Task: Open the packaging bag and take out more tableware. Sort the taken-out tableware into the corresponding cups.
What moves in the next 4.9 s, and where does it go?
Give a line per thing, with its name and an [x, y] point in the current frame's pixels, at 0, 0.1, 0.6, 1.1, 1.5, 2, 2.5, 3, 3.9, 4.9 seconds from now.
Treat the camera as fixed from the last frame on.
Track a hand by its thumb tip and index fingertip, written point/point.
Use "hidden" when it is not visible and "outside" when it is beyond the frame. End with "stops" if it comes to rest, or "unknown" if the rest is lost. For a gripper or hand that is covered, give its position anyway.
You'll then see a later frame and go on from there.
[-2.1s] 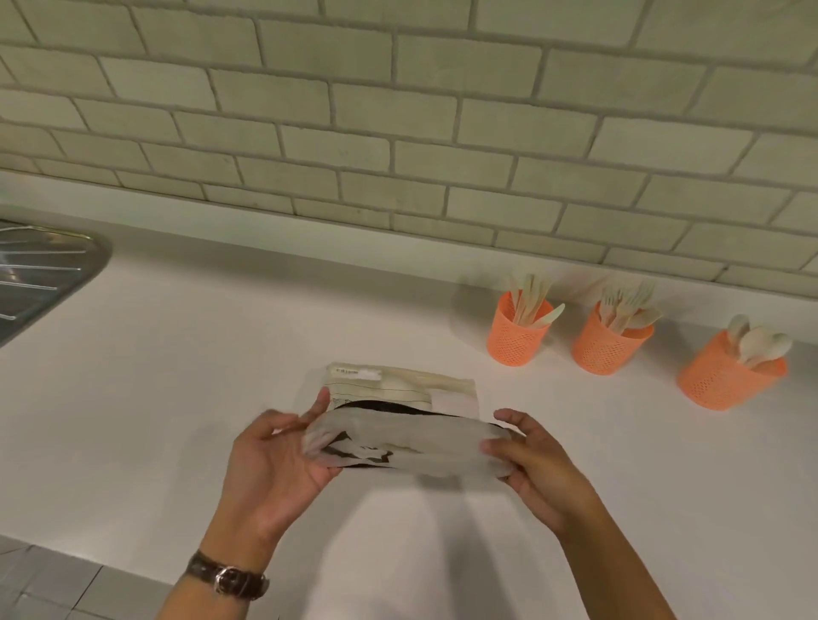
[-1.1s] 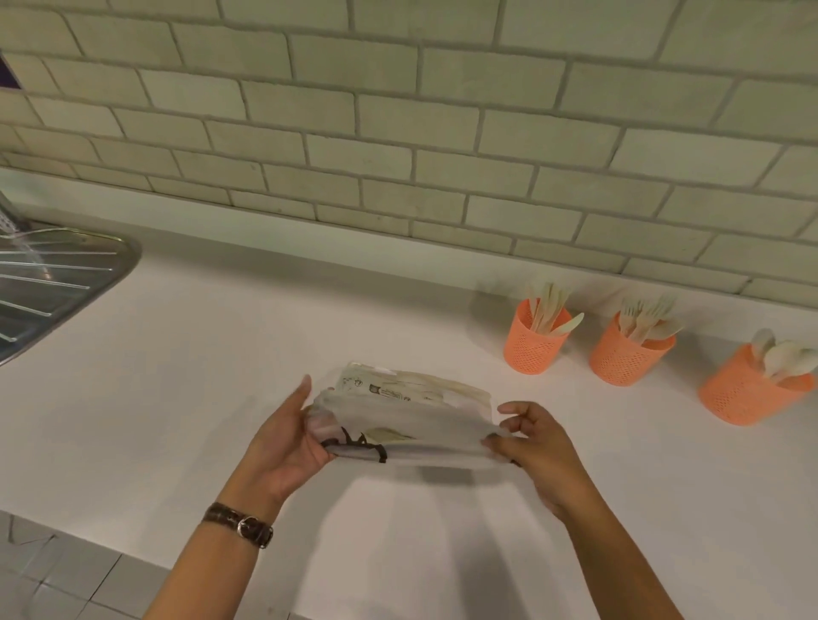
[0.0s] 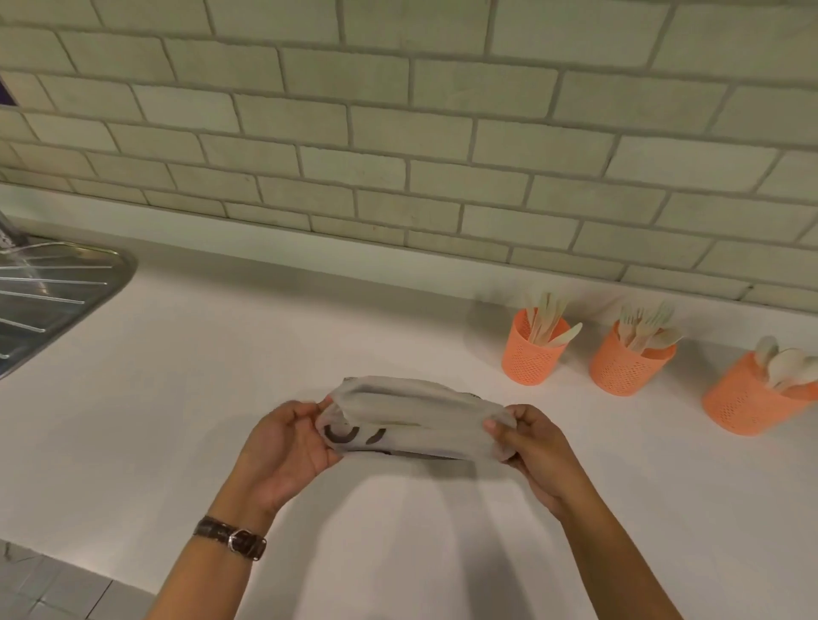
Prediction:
translucent plastic bag: [414, 422] [415, 421] [406, 423] [405, 429] [415, 431] [409, 419] [406, 438] [390, 438] [386, 411] [410, 434]
bunch of white plastic cutlery: hidden hidden hidden hidden hidden hidden hidden [389, 440] [399, 408] [510, 387]
left hand: [331, 402]/[358, 392] [350, 388]/[369, 394] [319, 401]/[322, 420] [303, 429]/[352, 420] [371, 442]/[360, 386] [373, 465]/[353, 370] [386, 487]/[340, 391] [372, 483]/[335, 392] [351, 439]/[331, 361] [375, 429]/[380, 392]
right hand: [486, 425]/[495, 422] [489, 413]/[488, 426] [484, 386]/[466, 404] [507, 421]/[478, 422] [466, 459]/[468, 393] [474, 442]/[459, 376] [451, 439]/[449, 414] [406, 472]/[401, 424] [420, 416]/[405, 393] [491, 368]/[489, 355]

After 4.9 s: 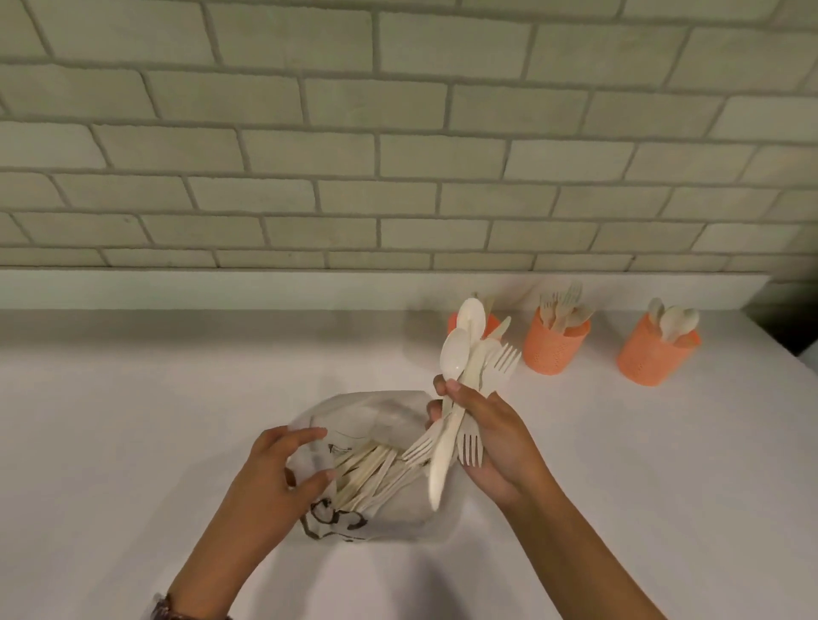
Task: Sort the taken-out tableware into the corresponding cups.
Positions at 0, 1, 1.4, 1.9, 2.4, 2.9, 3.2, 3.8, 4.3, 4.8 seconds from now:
translucent plastic bag: [373, 468] [388, 477] stops
bunch of white plastic cutlery: [465, 399] [735, 416] [756, 413] [733, 401] [701, 412] [689, 414] [689, 398] [710, 401] [754, 391] [810, 398]
white plastic knife: [458, 415] [719, 438] [744, 437] [697, 410] [579, 362] [472, 302] [473, 322] stops
white plastic spoon: hidden hidden hidden hidden [686, 408] [677, 408] [676, 394] [698, 401] [707, 375] [688, 297]
white plastic fork: hidden hidden hidden [716, 437] [685, 440] [682, 446] [680, 429] [709, 424] [734, 420] [784, 417]
white plastic fork: hidden hidden hidden hidden hidden hidden hidden hidden [779, 398] outside
white plastic fork: [489, 384] [760, 403] [776, 395] [753, 393] [715, 400] [701, 404] [702, 391] [722, 395] [770, 389] outside
left hand: [335, 473]/[333, 432] [741, 432]/[738, 428] [773, 424]/[768, 422] [706, 404]/[715, 400] [588, 356]/[586, 349] [483, 311]/[466, 303] [498, 323]/[472, 310] [702, 403]/[708, 399] [702, 373]/[707, 370] [689, 294]/[681, 292]
right hand: [444, 384]/[438, 370] [726, 403]/[694, 397] [746, 406]/[716, 383] [715, 400]/[701, 383] [686, 407]/[669, 391] [685, 413]/[652, 403] [674, 395]/[659, 386] [693, 400]/[673, 382] [737, 388]/[724, 373] [793, 392]/[777, 376]

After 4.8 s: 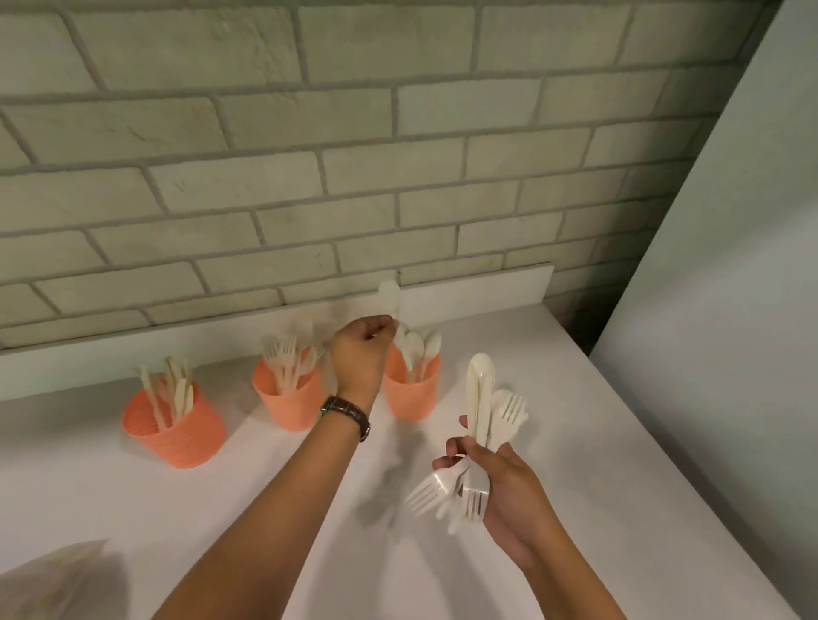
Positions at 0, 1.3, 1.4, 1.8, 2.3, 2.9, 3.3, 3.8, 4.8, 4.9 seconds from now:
bunch of white plastic cutlery: [481, 445] [364, 468] [385, 458] [385, 463] [365, 475] [366, 486] [374, 466] [364, 467] [375, 461] [379, 458]
white plastic fork: [455, 473] [273, 509] [231, 433] [280, 360] hidden hidden hidden hidden hidden hidden
white plastic fork: [482, 447] [356, 470] [378, 458] [379, 465] [355, 476] [334, 482] [271, 349] [278, 364] hidden hidden
white plastic fork: [497, 438] [377, 446] [399, 446] [398, 454] [377, 459] [370, 476] [376, 476] [367, 480] [264, 391] [249, 356]
left hand: [393, 323]/[390, 320] [276, 512]/[281, 510] [245, 440]/[232, 454] [269, 356]/[266, 366] [334, 463]/[355, 450] [319, 457]/[323, 456] [284, 349]/[274, 350] [315, 403]/[311, 403] [264, 404]/[261, 396] [252, 366]/[247, 360]
right hand: [463, 441]/[454, 421] [346, 454]/[335, 442] [368, 445]/[358, 434] [366, 457]/[362, 444] [363, 451]/[338, 463] [348, 477]/[332, 480] [361, 460]/[344, 454] [360, 475]/[332, 455] [358, 467]/[351, 447] [363, 465]/[356, 446]

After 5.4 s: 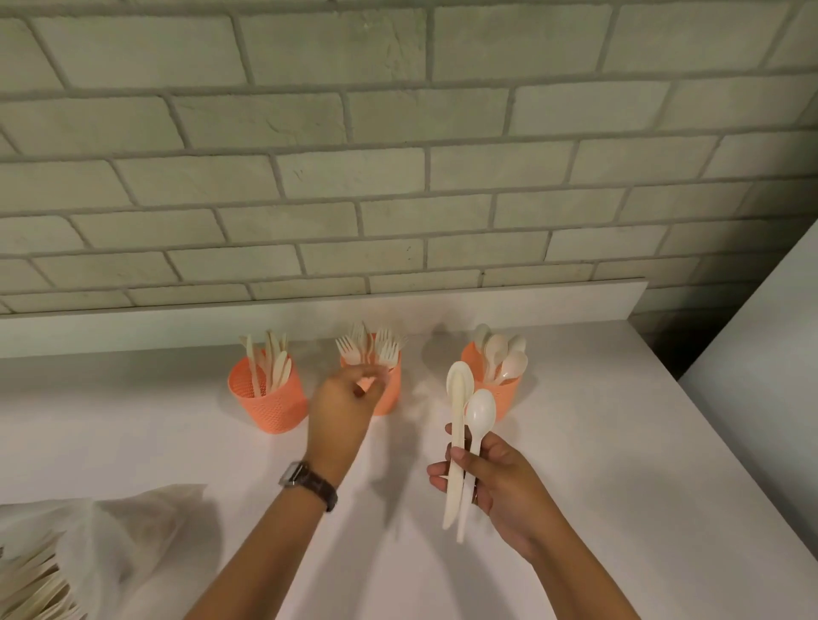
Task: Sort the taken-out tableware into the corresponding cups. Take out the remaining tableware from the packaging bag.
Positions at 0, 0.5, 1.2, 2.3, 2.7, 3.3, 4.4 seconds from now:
bunch of white plastic cutlery: [464, 450] [390, 482] [414, 467] [441, 466] hidden hidden hidden
white plastic knife: [456, 450] [376, 479] [202, 361] [241, 370] hidden hidden hidden
white plastic spoon: [472, 458] [402, 483] [420, 475] [445, 475] [534, 483] [522, 342] hidden
white plastic spoon: hidden hidden [404, 453] [428, 449] [437, 377] [487, 356] hidden
left hand: [382, 377]/[387, 372] [370, 466]/[369, 464] [197, 358]/[205, 341] [434, 450]/[436, 458] [438, 383]/[441, 388] [460, 379]/[448, 359] outside
right hand: [449, 452]/[440, 433] [375, 482]/[364, 473] [397, 468]/[387, 460] [435, 457]/[424, 477] [520, 447]/[522, 458] [517, 339]/[521, 340] outside

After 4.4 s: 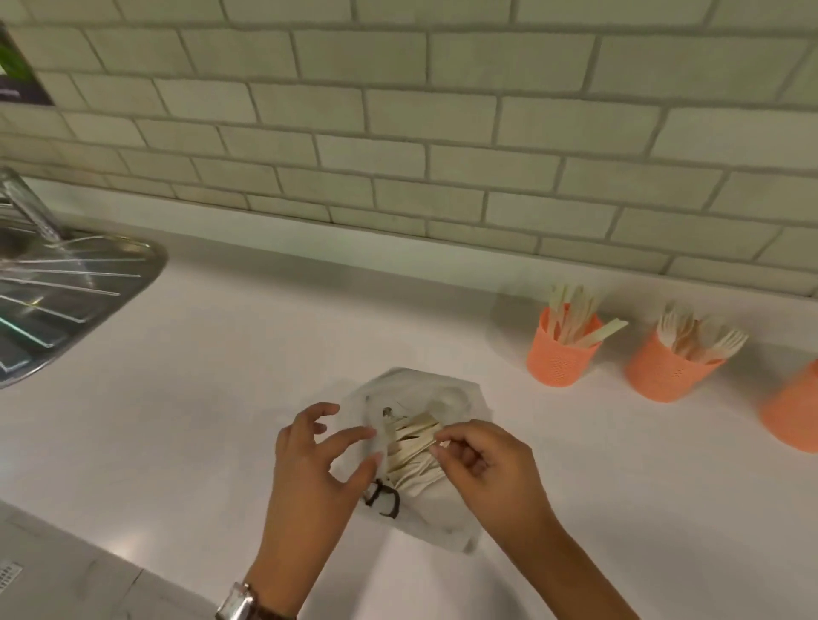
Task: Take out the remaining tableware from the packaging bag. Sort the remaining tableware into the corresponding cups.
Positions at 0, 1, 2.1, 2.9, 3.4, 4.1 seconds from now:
translucent plastic bag: [412, 454] [430, 443] [416, 432] [427, 468] stops
bunch of white plastic cutlery: hidden hidden [434, 442] [544, 399] [792, 531] outside
white plastic fork: hidden hidden hidden [496, 350] [733, 447] outside
left hand: [382, 459]/[379, 433] [366, 469]/[365, 399] [335, 466]/[339, 409] [378, 429]/[383, 419] [732, 464]/[747, 451] outside
right hand: [432, 449]/[430, 441] [472, 432]/[438, 395] [452, 444]/[424, 419] [518, 396]/[512, 379] [754, 500]/[744, 492] outside

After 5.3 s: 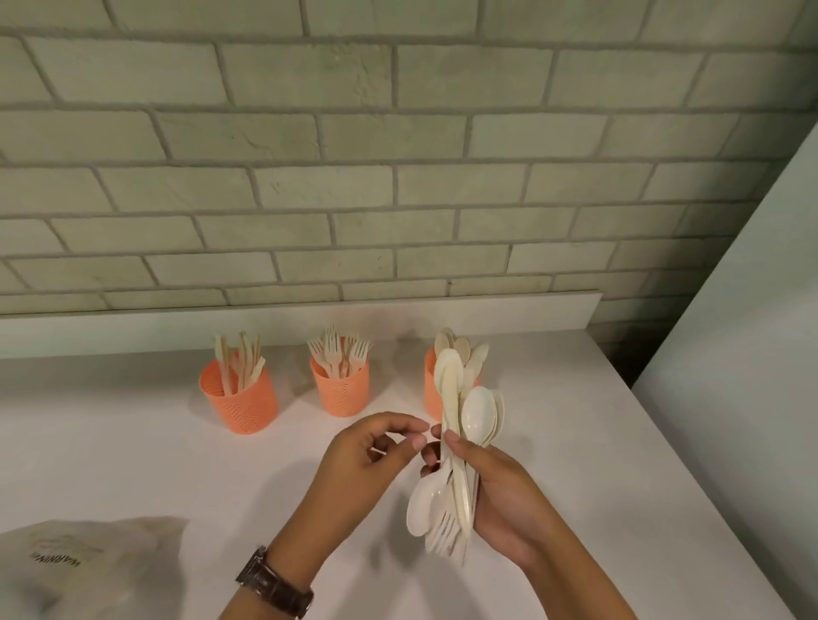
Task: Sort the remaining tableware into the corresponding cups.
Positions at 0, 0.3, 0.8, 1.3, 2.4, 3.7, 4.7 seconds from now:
bunch of white plastic cutlery: [460, 450] [447, 473] [444, 461] [437, 472] [554, 443] [411, 452] [402, 453]
white plastic spoon: hidden hidden [441, 474] [430, 473] [450, 333] hidden hidden
white plastic knife: hidden hidden hidden hidden [548, 427] [386, 456] [222, 361]
left hand: [421, 437]/[430, 427] [420, 451]/[404, 431] [460, 479]/[439, 486] [432, 468]/[445, 468] [447, 327]/[449, 330] [379, 463]/[384, 443] [326, 404]/[331, 404]
right hand: [439, 432]/[423, 434] [420, 452]/[414, 466] [430, 454]/[415, 461] [428, 509]/[406, 438] [537, 445]/[528, 429] [397, 445]/[382, 431] [392, 447]/[377, 444]

